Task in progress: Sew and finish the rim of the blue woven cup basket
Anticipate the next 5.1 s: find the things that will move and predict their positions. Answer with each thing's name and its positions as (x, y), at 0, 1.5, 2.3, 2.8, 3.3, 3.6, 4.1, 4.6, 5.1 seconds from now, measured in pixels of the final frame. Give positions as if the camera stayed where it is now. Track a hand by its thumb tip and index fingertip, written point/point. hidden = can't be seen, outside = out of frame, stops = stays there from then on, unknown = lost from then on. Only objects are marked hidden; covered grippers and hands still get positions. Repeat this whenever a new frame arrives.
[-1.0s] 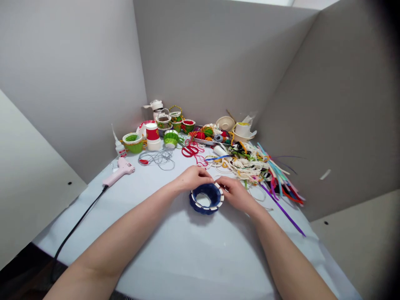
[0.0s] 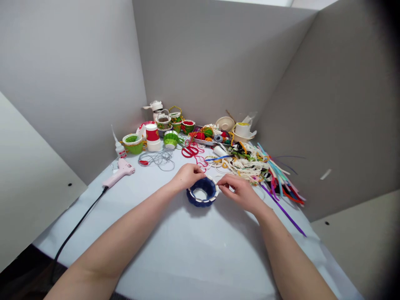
left hand: (205, 176)/(204, 177) (204, 176)/(198, 166) (213, 182)/(215, 181) (210, 180)/(209, 181) (210, 178)/(206, 179) stops
right hand: (222, 187)/(218, 189) (220, 188)/(215, 190) (219, 188)/(215, 188) (219, 186)/(215, 188) (222, 186)/(219, 187) (221, 184)/(220, 186) (222, 186)/(219, 188) (219, 187)/(217, 189) (220, 176)/(217, 178)

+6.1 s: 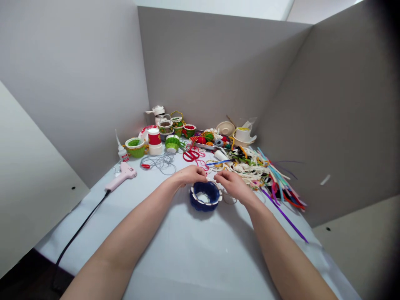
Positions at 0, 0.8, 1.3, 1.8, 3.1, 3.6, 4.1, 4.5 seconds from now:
thin white sewing string: (226, 197) (226, 199) (229, 198) (229, 197) (231, 198) (230, 196) (257, 199) (258, 198)
left hand: (208, 181)/(205, 181) (214, 184)/(209, 184) (204, 174)/(201, 177) (202, 180)/(199, 182) (202, 182)/(200, 183) (196, 182)/(195, 183) (194, 180)/(192, 181) (213, 185)/(214, 182)
right hand: (214, 177)/(215, 182) (214, 182)/(214, 185) (212, 176)/(211, 179) (204, 179)/(206, 183) (205, 178)/(205, 180) (223, 180)/(218, 180) (217, 186)/(216, 188) (216, 186)/(214, 188)

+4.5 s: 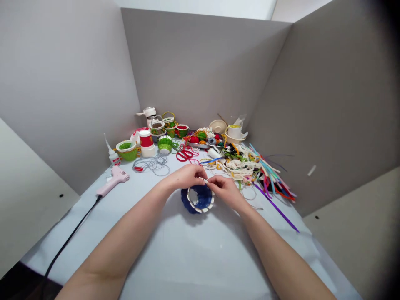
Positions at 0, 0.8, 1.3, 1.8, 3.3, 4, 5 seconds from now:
thin white sewing string: (248, 193) (210, 183) (211, 183) (208, 182) (211, 179) (210, 181) (222, 192)
right hand: (208, 184)/(206, 185) (214, 184)/(211, 187) (215, 186)/(211, 188) (213, 183)/(209, 185) (213, 181)/(212, 185) (212, 183)/(213, 188) (221, 185)/(219, 188)

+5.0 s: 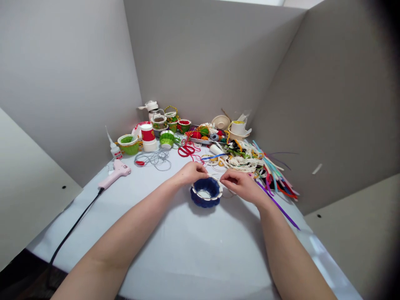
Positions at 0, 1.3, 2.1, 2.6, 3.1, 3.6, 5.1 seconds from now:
thin white sewing string: (224, 188) (212, 176) (211, 178) (212, 176) (214, 178) (213, 178) (218, 180)
right hand: (224, 181)/(222, 184) (212, 179)/(211, 182) (210, 181)/(212, 185) (216, 175)/(213, 180) (216, 179)/(217, 188) (217, 179)/(215, 184) (219, 181)/(220, 190)

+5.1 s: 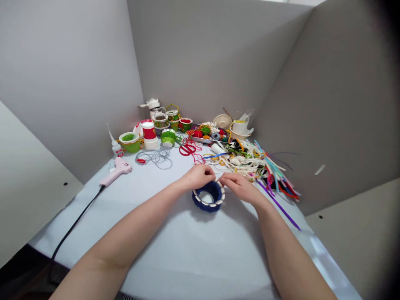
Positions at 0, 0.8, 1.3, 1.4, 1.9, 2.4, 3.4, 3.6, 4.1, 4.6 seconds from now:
thin white sewing string: (219, 179) (216, 177) (216, 174) (215, 174) (218, 175) (219, 177) (239, 195) (219, 177) (218, 176) (215, 174)
right hand: (221, 180)/(222, 189) (213, 180)/(216, 183) (221, 173)/(218, 179) (221, 173)/(221, 182) (219, 180)/(219, 184) (223, 178)/(221, 180) (225, 181)/(223, 185) (221, 180)/(223, 186) (221, 180)/(223, 185) (218, 176)/(216, 177)

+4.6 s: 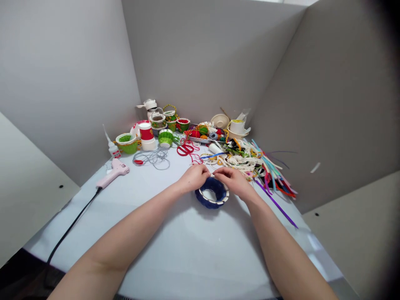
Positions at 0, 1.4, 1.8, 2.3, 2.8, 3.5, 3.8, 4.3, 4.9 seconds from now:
thin white sewing string: (212, 173) (214, 173) (216, 175) (213, 176) (213, 174) (215, 177) (218, 176) (237, 194) (217, 177)
right hand: (215, 176)/(213, 177) (218, 173)/(217, 177) (216, 179)/(218, 182) (212, 179)/(214, 182) (216, 176)/(215, 179) (217, 177)/(217, 181) (220, 176)/(219, 179) (224, 178)/(223, 181) (219, 178)/(227, 187)

